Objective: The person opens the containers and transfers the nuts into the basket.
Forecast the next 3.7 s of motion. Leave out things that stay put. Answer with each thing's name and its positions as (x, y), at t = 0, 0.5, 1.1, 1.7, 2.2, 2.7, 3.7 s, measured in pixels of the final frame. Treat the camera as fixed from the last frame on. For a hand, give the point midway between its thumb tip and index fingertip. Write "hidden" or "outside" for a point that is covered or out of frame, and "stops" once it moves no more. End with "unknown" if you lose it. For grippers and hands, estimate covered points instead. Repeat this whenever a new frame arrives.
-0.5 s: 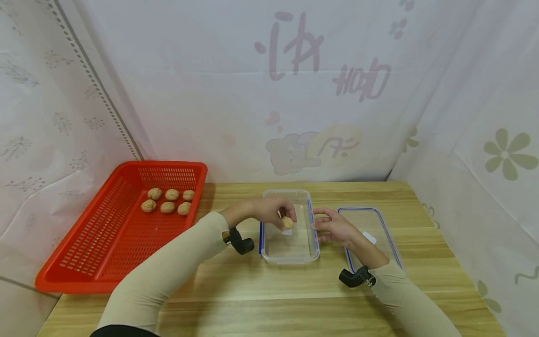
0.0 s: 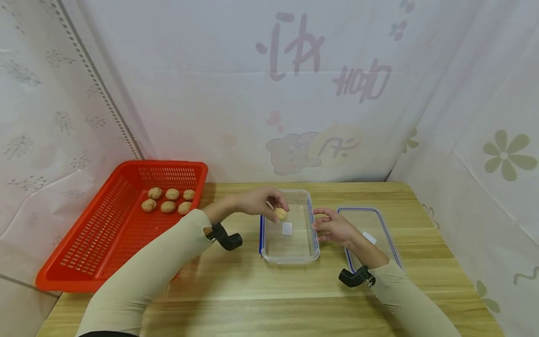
tan walnut: (280, 213) (255, 204) (223, 197) (187, 199) (175, 206) (177, 219) (181, 224)
left hand: (275, 219) (250, 209) (217, 200) (182, 202) (171, 210) (171, 221) (176, 227)

